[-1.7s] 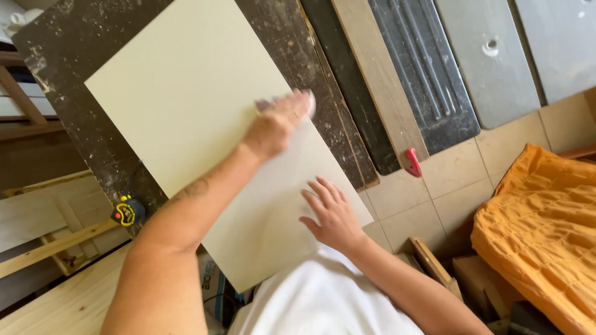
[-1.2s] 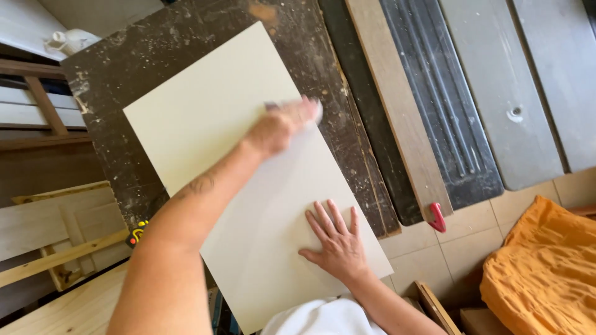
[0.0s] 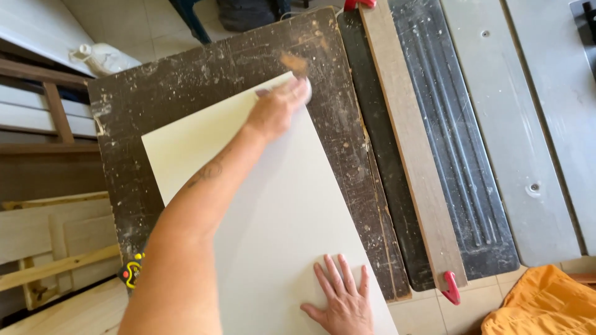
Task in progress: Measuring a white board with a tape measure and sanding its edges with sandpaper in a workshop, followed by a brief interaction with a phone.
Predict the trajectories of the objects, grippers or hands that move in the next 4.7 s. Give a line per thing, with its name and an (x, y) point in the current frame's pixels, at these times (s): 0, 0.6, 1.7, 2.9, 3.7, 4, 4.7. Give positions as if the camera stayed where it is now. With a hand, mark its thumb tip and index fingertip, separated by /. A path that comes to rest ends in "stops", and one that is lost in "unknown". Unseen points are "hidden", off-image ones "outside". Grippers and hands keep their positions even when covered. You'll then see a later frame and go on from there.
white rectangular board: (261, 223) (261, 223) (257, 218) (249, 217) (260, 214) (266, 226) (254, 214)
folded reddish sandpaper disc: (289, 91) (327, 189) (361, 292) hidden (108, 151) stops
left hand: (297, 108)/(312, 94) (328, 197)/(345, 192) (374, 324)/(395, 316) (192, 77)/(201, 68) (192, 279)/(174, 270) (189, 256)/(178, 263) (180, 283)/(162, 285)
right hand: (301, 308)/(316, 265) (338, 313)/(353, 293) (370, 334)/(372, 332) outside/(313, 314) (306, 231)/(338, 201) (310, 221)/(344, 200) (319, 210)/(329, 217)

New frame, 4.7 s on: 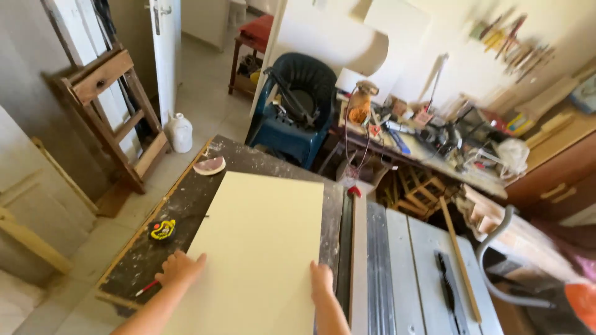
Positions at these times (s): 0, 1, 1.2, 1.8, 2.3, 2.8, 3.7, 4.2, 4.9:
white rectangular board: (259, 256) (342, 112) (319, 183) (277, 245) (269, 266) (266, 257) (263, 258) (260, 251) (261, 249)
folded reddish sandpaper disc: (210, 166) (210, 166) (210, 166) (210, 166) (210, 166) (210, 166) (222, 169) (281, 228) (304, 324)
left hand: (205, 256)/(177, 256) (201, 120)/(226, 111) (255, 127)/(239, 128) (224, 215)/(222, 210) (224, 237)/(217, 232) (229, 235)/(208, 237) (225, 188)/(223, 165) (270, 232)/(284, 231) outside
right hand: (314, 264)/(314, 274) (453, 198)/(422, 178) (425, 188)/(407, 178) (358, 247)/(343, 235) (331, 263)/(326, 263) (315, 252)/(318, 256) (310, 298)/(322, 291) outside outside

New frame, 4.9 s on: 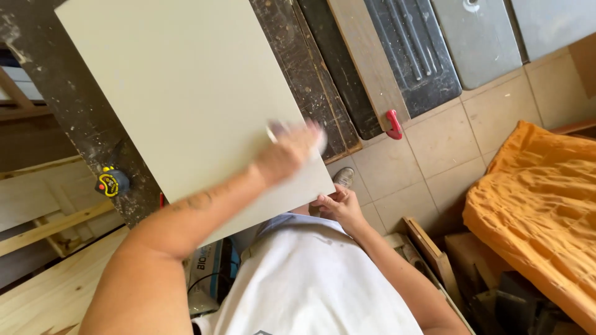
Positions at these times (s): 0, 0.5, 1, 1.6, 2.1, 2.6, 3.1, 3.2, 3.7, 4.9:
white rectangular board: (196, 98) (194, 99) (192, 100) (191, 106) (192, 84) stops
folded reddish sandpaper disc: (298, 135) (292, 134) (317, 179) (335, 177) (294, 105) (231, 9) (242, 34) outside outside outside
left hand: (305, 152)/(322, 138) (307, 155)/(322, 143) (314, 181)/(332, 172) (332, 189)/(351, 181) (290, 109)/(308, 98) (238, 32)/(260, 16) (235, 32)/(256, 26) outside outside outside
right hand: (318, 197)/(321, 191) (320, 201)/(320, 192) (326, 204)/(323, 195) (329, 191)/(332, 178) (289, 183)/(293, 168) (272, 186)/(272, 144) (271, 186)/(273, 141) (272, 187)/(275, 142) (269, 166)/(269, 135) (259, 174)/(269, 134)

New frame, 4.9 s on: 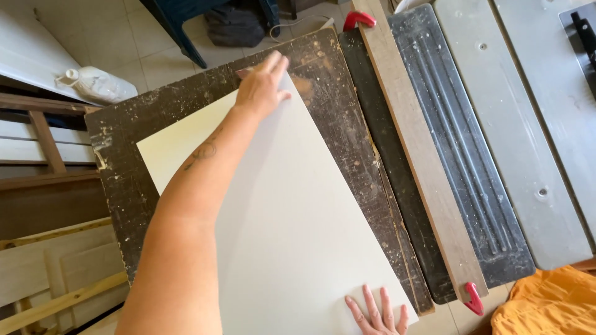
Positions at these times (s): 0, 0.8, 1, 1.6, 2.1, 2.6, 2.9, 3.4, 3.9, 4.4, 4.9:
folded reddish sandpaper disc: (250, 73) (273, 77) (323, 138) (336, 178) (389, 265) outside (314, 306) outside outside hidden hidden
left hand: (290, 95)/(285, 59) (285, 86)/(298, 78) (335, 142)/(328, 156) (343, 197)/(359, 195) (393, 286)/(405, 280) outside (308, 320)/(320, 308) outside outside unknown
right hand: outside/(349, 293) outside/(348, 296) outside/(348, 296) outside/(345, 298) outside/(345, 324) (370, 318)/(384, 301) outside/(409, 329) (335, 289)/(313, 253) (306, 153)/(302, 126) (265, 63)/(280, 33) (190, 232)/(165, 224)

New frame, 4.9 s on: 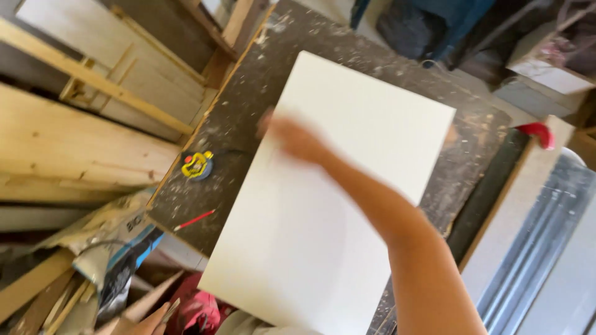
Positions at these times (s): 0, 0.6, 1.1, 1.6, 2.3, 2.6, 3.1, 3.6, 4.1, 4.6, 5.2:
white rectangular board: (331, 195) (331, 195) (331, 195) (331, 195) (323, 215) (318, 209) (308, 227) (308, 227) (308, 227) (308, 227) (309, 218)
folded reddish sandpaper disc: hidden (150, 331) outside outside outside outside outside (210, 321) (391, 314) (412, 300) (418, 307)
right hand: (283, 156)/(269, 132) outside outside/(169, 305) outside outside outside outside outside/(308, 333) outside/(397, 319) (376, 331)/(388, 313) outside

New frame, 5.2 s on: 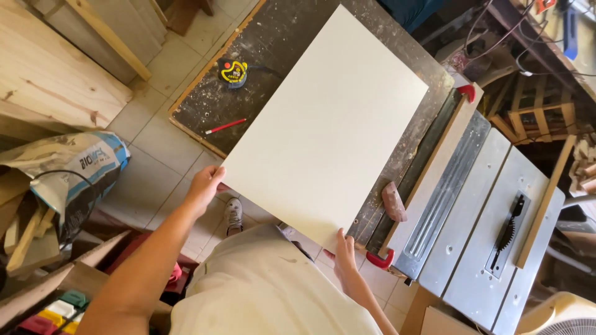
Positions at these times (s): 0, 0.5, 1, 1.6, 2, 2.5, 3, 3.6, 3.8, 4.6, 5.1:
white rectangular board: (331, 128) (361, 124) (444, 182) (442, 211) (417, 175) (349, 135) (335, 126) stops
left hand: (223, 169)/(228, 176) (284, 183)/(273, 184) (419, 314)/(393, 290) (328, 224)/(316, 229) (291, 201)/(288, 209) (239, 179)/(236, 187) (246, 173)/(232, 176) (247, 174)/(233, 176) (251, 174)/(237, 164) (254, 171)/(254, 139) (328, 293)/(355, 259)
right hand: (345, 228)/(338, 236) (334, 221)/(323, 228) (484, 204)/(459, 171) (509, 238)/(513, 232) (478, 217)/(481, 219) (407, 165)/(404, 158) (372, 164)/(379, 179) (364, 171)/(376, 188) (346, 182)/(358, 181) (292, 202)/(252, 175) (332, 188)/(309, 175)

